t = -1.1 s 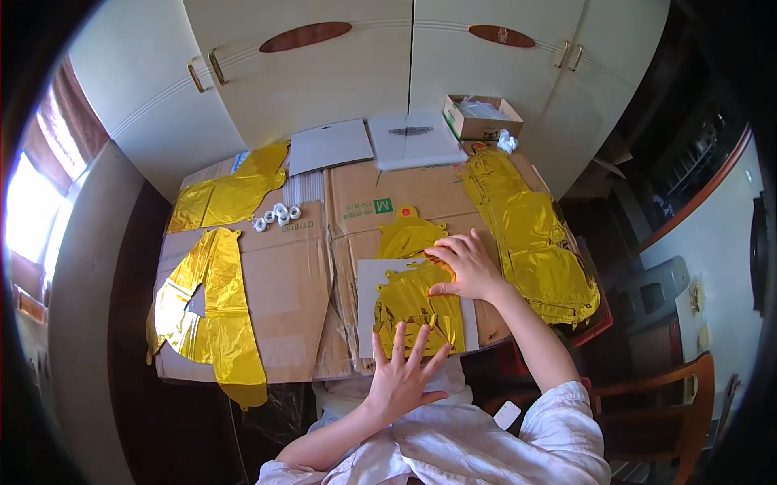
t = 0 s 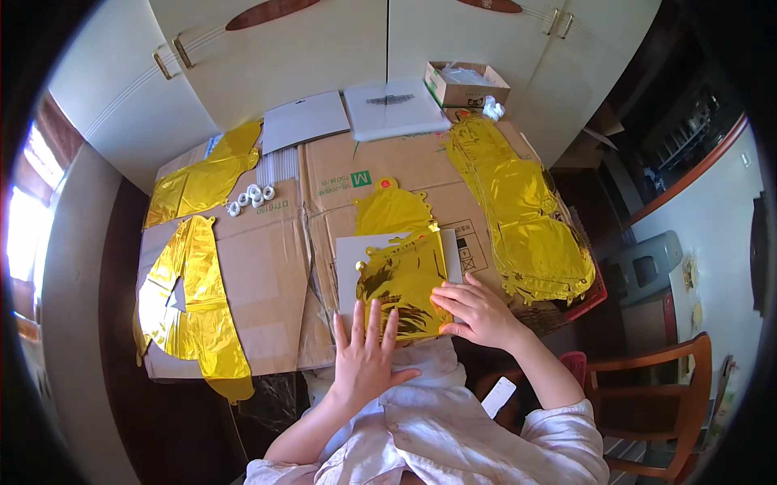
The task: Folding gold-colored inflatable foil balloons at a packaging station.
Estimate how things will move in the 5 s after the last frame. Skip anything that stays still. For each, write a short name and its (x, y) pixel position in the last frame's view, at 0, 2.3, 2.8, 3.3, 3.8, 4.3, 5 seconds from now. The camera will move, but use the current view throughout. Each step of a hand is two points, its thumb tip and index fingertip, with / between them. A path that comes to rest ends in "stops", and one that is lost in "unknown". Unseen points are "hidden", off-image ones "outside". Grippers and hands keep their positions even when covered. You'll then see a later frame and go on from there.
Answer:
left hand: (419, 373)/(392, 313) (254, 219)/(244, 205) (438, 322)/(452, 286) (433, 327)/(445, 285) (383, 372)/(377, 330) (385, 376)/(368, 338) (423, 380)/(427, 339)

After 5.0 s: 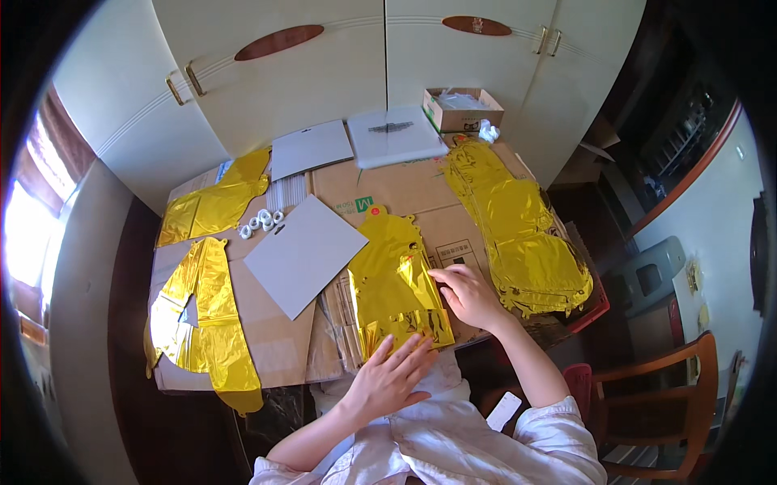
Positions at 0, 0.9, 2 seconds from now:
left hand: (426, 393)/(429, 353) (426, 385)/(434, 336) (424, 385)/(436, 335)
right hand: (442, 291)/(432, 271) (439, 303)/(432, 273) (425, 240)/(421, 216)

